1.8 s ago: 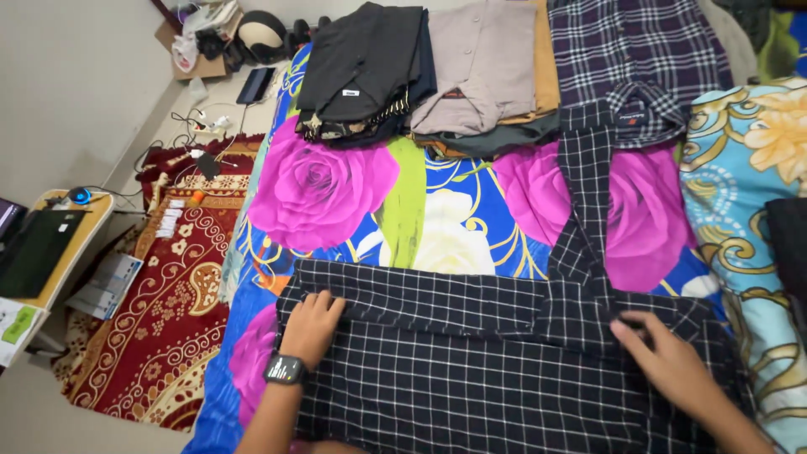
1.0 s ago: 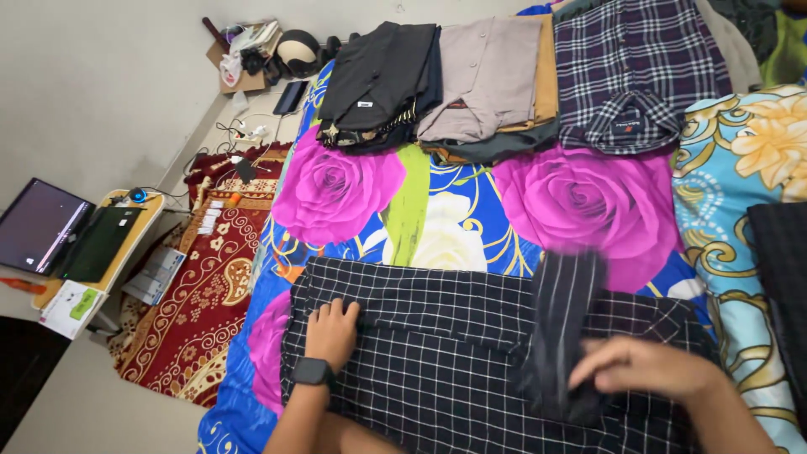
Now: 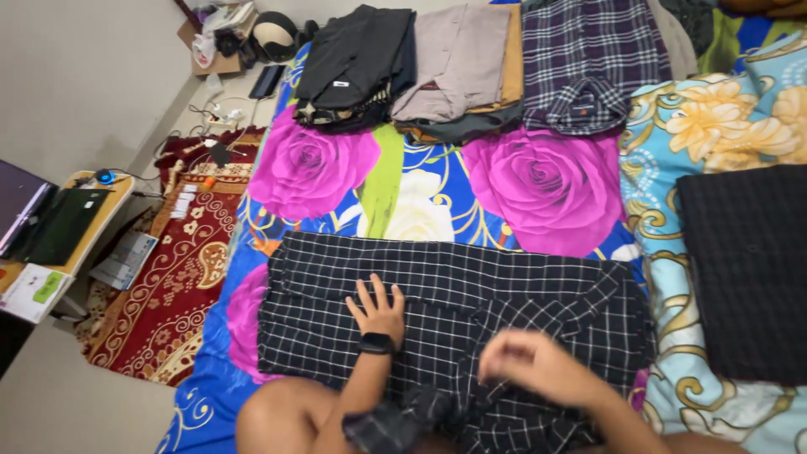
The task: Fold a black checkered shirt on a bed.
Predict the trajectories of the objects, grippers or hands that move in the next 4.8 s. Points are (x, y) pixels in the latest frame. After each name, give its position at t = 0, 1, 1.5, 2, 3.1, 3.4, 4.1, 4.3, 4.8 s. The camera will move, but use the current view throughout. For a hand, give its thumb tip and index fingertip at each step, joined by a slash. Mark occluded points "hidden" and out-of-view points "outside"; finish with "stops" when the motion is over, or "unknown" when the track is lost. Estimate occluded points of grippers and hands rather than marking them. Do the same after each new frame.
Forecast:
black checkered shirt: (454, 328) (451, 329) (450, 329) (446, 330) (451, 329) (448, 329) (425, 312) (432, 322) (436, 327)
left hand: (396, 306)/(395, 284) (394, 311)/(391, 288) (395, 310)/(393, 289) (394, 313)/(392, 291) (417, 289)/(414, 257) (365, 274)/(358, 251) (354, 243)/(337, 223) (341, 243)/(311, 226) (351, 254)/(340, 233)
right hand: (492, 367)/(486, 367) (528, 272)/(557, 235) (524, 281)/(552, 248) (533, 281)/(566, 252) (543, 289)/(565, 261) (549, 286)/(570, 267) unknown

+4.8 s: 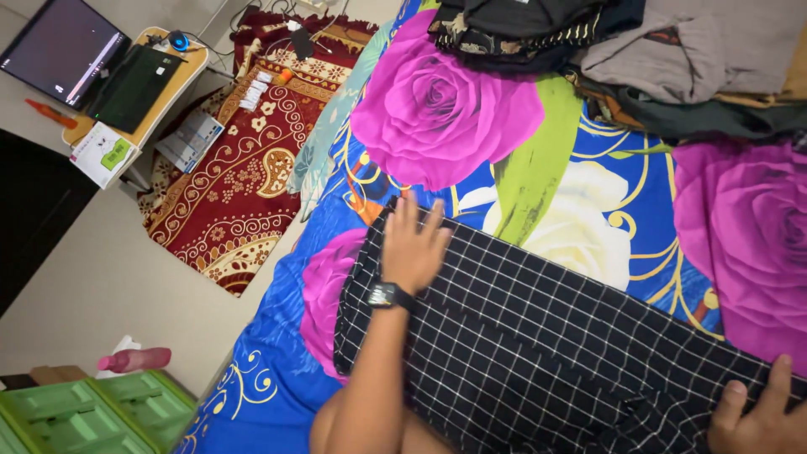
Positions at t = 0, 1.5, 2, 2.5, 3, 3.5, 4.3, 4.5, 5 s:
black checkered shirt: (542, 363) (561, 354) (550, 360) (549, 364) (548, 372) (553, 370) (595, 404) (603, 421) outside
left hand: (454, 236)/(445, 203) (442, 236)/(433, 196) (438, 232)/(431, 196) (436, 234)/(428, 195) (435, 233)/(428, 196) (439, 228)/(432, 191) outside outside outside
right hand: (733, 390)/(780, 373) (757, 372)/(803, 353) (416, 258)/(433, 215) (605, 348)/(641, 302) (600, 320)/(648, 288) outside outside outside outside/(777, 452)

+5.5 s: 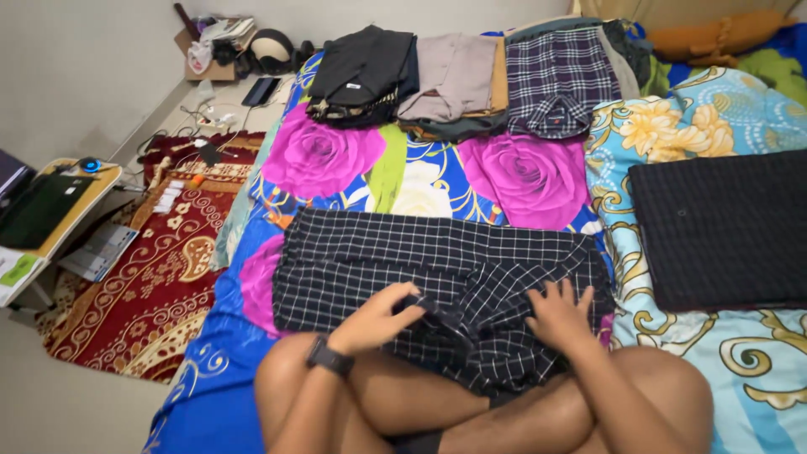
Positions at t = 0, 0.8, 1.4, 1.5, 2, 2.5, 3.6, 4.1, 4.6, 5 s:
left hand: (421, 316)/(418, 306) (382, 304)/(384, 273) (360, 269)/(351, 262) (363, 272)/(349, 253) (360, 295)/(364, 274) (323, 265)/(313, 248) (329, 253)/(323, 242) (316, 237)/(314, 237) (309, 224)/(308, 228) (308, 231)/(305, 225)
right hand: (530, 324)/(531, 293) (536, 297)/(536, 291) (530, 280)/(532, 277) (528, 282)/(531, 278) (528, 286)/(530, 280) (533, 280)/(535, 275) (533, 281)/(537, 276) (533, 278)/(537, 275) (529, 263)/(535, 264) (539, 261)/(545, 262)

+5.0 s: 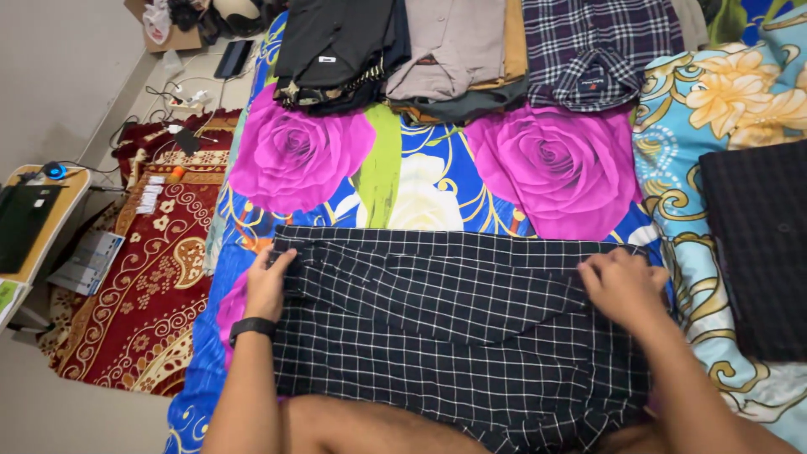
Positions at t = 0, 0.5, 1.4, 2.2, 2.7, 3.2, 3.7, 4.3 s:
black checkered shirt: (460, 318) (450, 321) (458, 323) (460, 325) (452, 319) (440, 326) (451, 322) (451, 324)
left hand: (293, 253)/(289, 244) (299, 260)/(286, 242) (302, 264)/(287, 241) (309, 261)/(291, 236) (495, 330)/(489, 286) (509, 347)/(491, 288) (470, 347)/(450, 333) (488, 345)/(474, 334)
right hand: (583, 269)/(590, 267) (582, 294)/(591, 283) (567, 288)/(575, 289) (559, 288)/(573, 274) (489, 305)/(492, 264) (582, 294)/(589, 270) (572, 287)/(578, 278) (568, 287)/(568, 278)

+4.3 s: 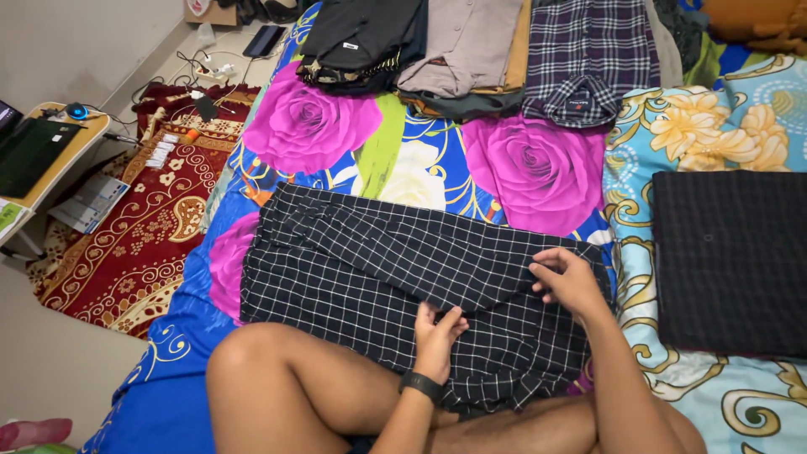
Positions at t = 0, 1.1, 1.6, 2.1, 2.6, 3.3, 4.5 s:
left hand: (455, 308)/(445, 299) (439, 306)/(406, 297) (474, 293)/(465, 258) (486, 290)/(470, 250) (511, 285)/(503, 247) (422, 279)/(431, 246) (373, 239)/(368, 206)
right hand: (533, 268)/(535, 262) (530, 275)/(538, 267) (471, 281)/(471, 251) (501, 262)/(517, 229) (504, 266)/(513, 235) stops

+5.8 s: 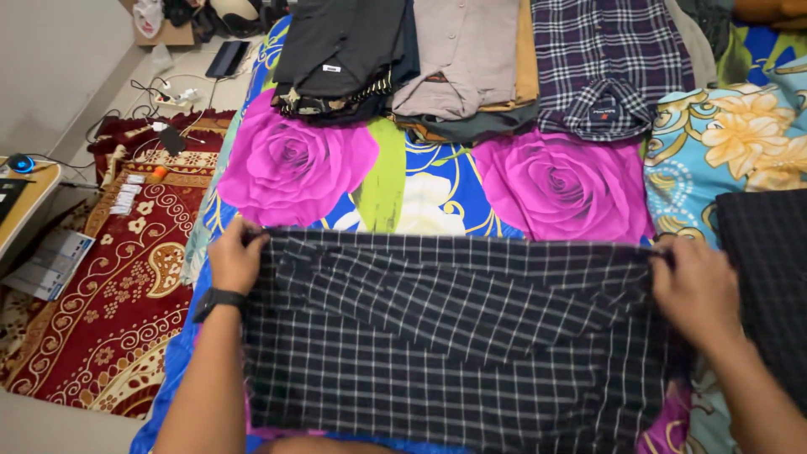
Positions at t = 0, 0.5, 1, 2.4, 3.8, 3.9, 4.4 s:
black checkered shirt: (456, 334) (470, 250) (463, 259) (478, 259) (472, 264) (470, 265) (466, 257)
left hand: (265, 234)/(253, 229) (323, 162)/(298, 141) (382, 292)/(367, 252) (464, 314)/(451, 274) (312, 337)/(318, 318) (315, 339)/(318, 319) (306, 329)/(312, 320)
right hand: (654, 260)/(664, 255) (605, 192)/(629, 151) (549, 325)/(560, 279) (525, 309)/(543, 271) (579, 405)/(588, 387) (593, 411)/(597, 382) outside/(531, 443)

